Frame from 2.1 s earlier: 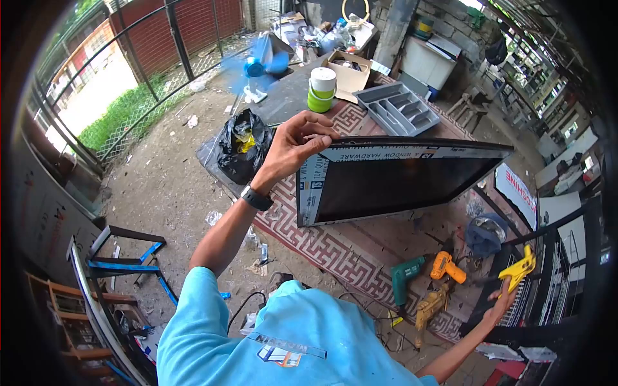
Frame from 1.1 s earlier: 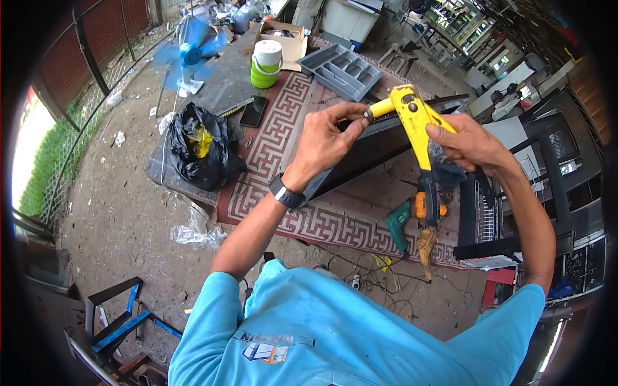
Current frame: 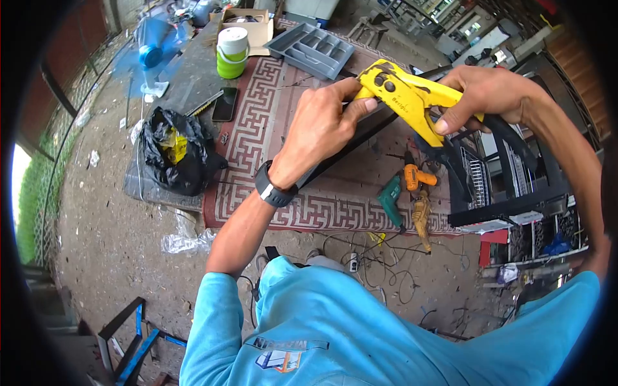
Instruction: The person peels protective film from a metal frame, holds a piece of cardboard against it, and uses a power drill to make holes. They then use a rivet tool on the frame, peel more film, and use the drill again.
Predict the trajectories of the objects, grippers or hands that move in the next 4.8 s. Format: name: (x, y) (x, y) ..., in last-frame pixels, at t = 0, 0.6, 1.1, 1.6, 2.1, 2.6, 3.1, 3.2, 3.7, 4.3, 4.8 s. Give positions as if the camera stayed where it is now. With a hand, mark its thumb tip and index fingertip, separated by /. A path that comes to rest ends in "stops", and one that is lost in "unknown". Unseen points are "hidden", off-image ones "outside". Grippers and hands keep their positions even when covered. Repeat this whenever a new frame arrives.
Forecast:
black aluminum-framed panel with protective film: (367, 130) (370, 110) (377, 109) (400, 89) (417, 81) (423, 99) (408, 110) (407, 105) (425, 119) (424, 94) (425, 93)
yellow hand rivet tool: (425, 111) (410, 104) (401, 96) (420, 97) (423, 122) (431, 140) (430, 137) (422, 128) (429, 146) (439, 133) (438, 145)
left hand: (377, 107)/(365, 95) (366, 98)/(357, 86) (361, 91)/(348, 82) (371, 99)/(353, 97) (376, 115)/(362, 111) (383, 119)/(368, 116) (371, 107)/(360, 102) (368, 105)/(358, 98) (372, 111)/(363, 97) (385, 122)/(367, 120) (384, 127)/(371, 123)
right hand: (442, 136)/(440, 125) (413, 138)/(415, 140) (410, 126)/(409, 119) (470, 127)/(454, 121) (431, 156)/(426, 160) (419, 170)/(418, 174) (451, 204)/(440, 204) (440, 199)/(435, 200) (440, 208)/(446, 201) (484, 187)/(454, 159) (484, 216)/(438, 189)

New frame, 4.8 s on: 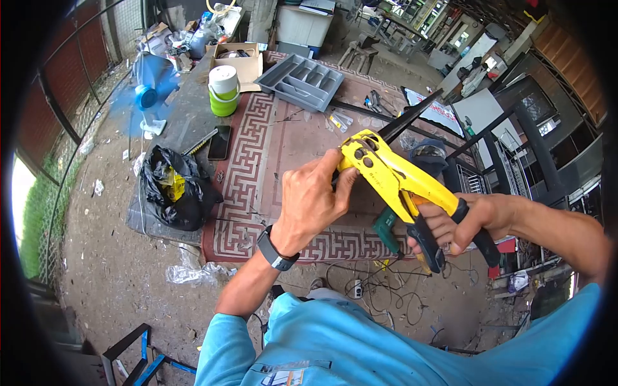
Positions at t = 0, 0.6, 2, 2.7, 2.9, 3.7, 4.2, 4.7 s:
black aluminum-framed panel with protective film: (391, 130) (390, 152) (367, 142) (402, 121) (385, 118) (416, 145) (414, 172) (380, 140)
yellow hand rivet tool: (404, 185) (390, 215) (436, 226) (433, 219) stops
left hand: (351, 170)/(338, 168) (352, 183)/(351, 173) (297, 196)/(274, 188) (263, 168)/(244, 160) (244, 119)/(232, 125) (256, 129)/(219, 127) (249, 148)/(210, 144) (188, 168)/(154, 159)
right hand: (456, 252)/(410, 227) (416, 267)/(411, 241) (435, 231)/(440, 230) (435, 91)/(426, 86) (417, 88)/(414, 83) (452, 140)/(448, 137) (450, 163)/(444, 162) (426, 132)/(412, 133)

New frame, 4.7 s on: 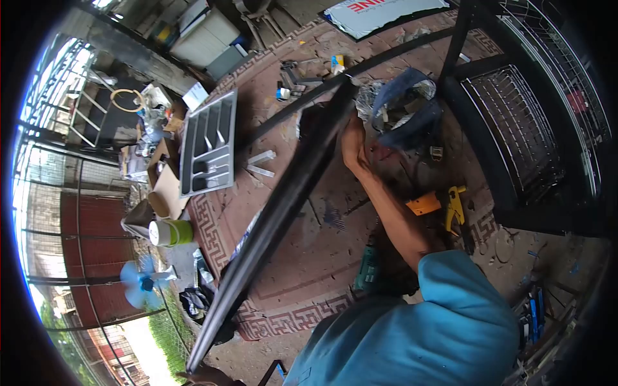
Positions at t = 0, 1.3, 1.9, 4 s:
black aluminum-framed panel with protective film: (275, 217) (255, 209) (266, 214) (233, 250)
left hand: (180, 364)/(170, 363) (147, 328)/(150, 322) (154, 344)/(154, 334) (221, 319)/(212, 316)
right hand: (353, 108)/(336, 124) (277, 85)/(274, 65) (360, 151)/(353, 151) (317, 64)/(301, 69)

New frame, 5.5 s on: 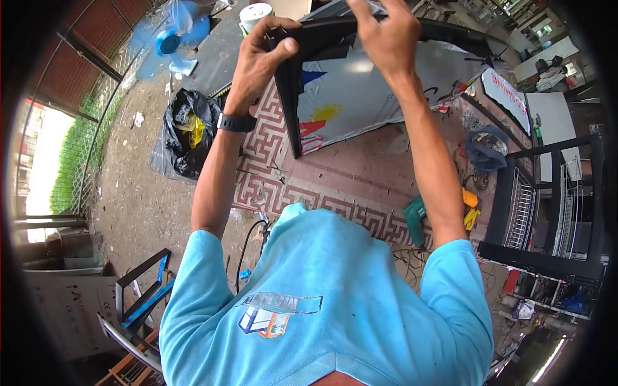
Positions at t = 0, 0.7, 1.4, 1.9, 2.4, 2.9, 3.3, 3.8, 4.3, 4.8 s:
black aluminum-framed panel with protective film: (377, 87) (385, 99) (394, 90) (404, 73) (343, 52) (354, 47) (355, 37) stops
green corded power drill: (414, 217) (414, 217) (414, 217) (421, 206) (518, 156) hidden outside outside outside outside
left hand: (299, 42)/(296, 29) (268, 24)/(272, 18) (257, 30)/(265, 25) (317, 68)/(316, 23) (308, 52)/(319, 27) (322, 39)/(318, 32) (324, 46)/(316, 39) (323, 45)/(315, 41) (325, 46)/(313, 40) (332, 52)/(312, 48)
right hand: outside (463, 203)/(468, 200) (443, 208)/(450, 202) (412, 222)/(434, 202) (527, 202)/(539, 162) unknown

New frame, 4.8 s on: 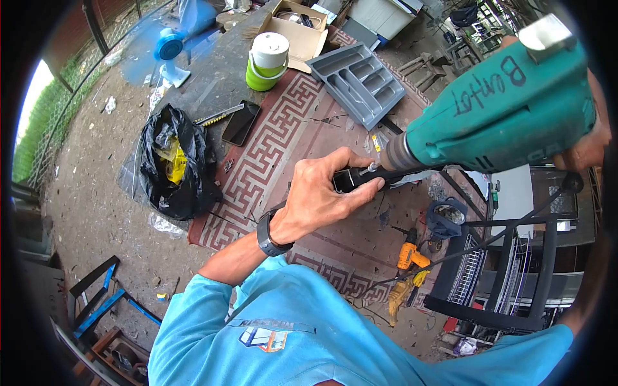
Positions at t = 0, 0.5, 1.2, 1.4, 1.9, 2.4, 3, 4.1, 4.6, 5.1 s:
black aluminum-framed panel with protective film: (404, 178) (403, 178) (412, 191) (414, 195) (424, 203) (419, 203) (414, 200) (413, 189) (413, 184) (415, 191)
green corded power drill: (507, 111) (503, 105) (489, 124) (489, 128) (512, 143) (525, 148) (510, 143) (510, 123) (504, 118) (483, 122)
left hand: (380, 187)/(359, 169) (378, 183)/(359, 168) (378, 193)/(363, 178) (380, 196)/(362, 185) (382, 208)/(363, 198) (385, 202)/(384, 180) (378, 206)/(373, 184) (377, 194)/(369, 173) (374, 190)/(363, 171) (379, 202)/(367, 183)
right hand: (544, 164)/(510, 101) (553, 171)/(516, 101) (551, 183)/(507, 106) (546, 184)/(521, 98) (570, 216)/(545, 134) (562, 214)/(545, 146) (558, 214)/(538, 143) (543, 178)/(511, 107) (546, 187)/(516, 115) (536, 177)/(511, 123)

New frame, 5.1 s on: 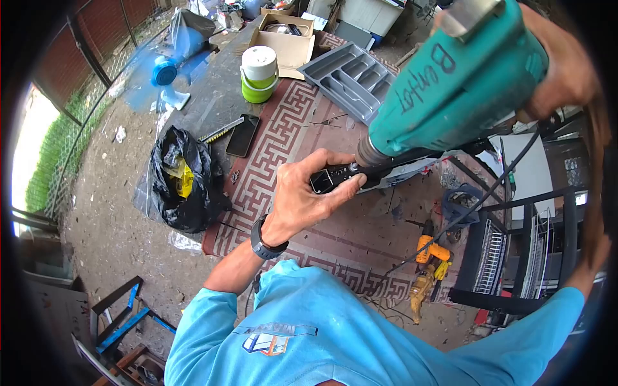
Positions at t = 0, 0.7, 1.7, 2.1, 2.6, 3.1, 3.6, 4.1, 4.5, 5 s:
black aluminum-framed panel with protective film: (398, 169) (405, 189) (416, 207) (385, 255) (393, 263) (375, 253) (378, 248) (391, 267) (383, 248) (386, 243)
green corded power drill: (459, 85) (443, 287) (422, 260) hidden hidden hidden hidden hidden hidden hidden
left hand: (360, 186)/(346, 168) (300, 147)/(325, 139) (340, 263)/(309, 229) (382, 341)/(339, 320) (385, 338)/(342, 321) (382, 330)/(340, 317) (383, 334)/(337, 317) (384, 336)/(348, 313) (377, 325)/(345, 298) (379, 314)/(342, 298)
right hand: (522, 123)/(480, 73) (441, 316)/(452, 285) (482, 221)/(488, 214) (490, 217)/(495, 212) (413, 302)/(406, 291) (366, 327)/(376, 315) (370, 305)/(376, 296) (357, 256)/(353, 250) (383, 309)/(355, 309) (374, 300)/(353, 313)

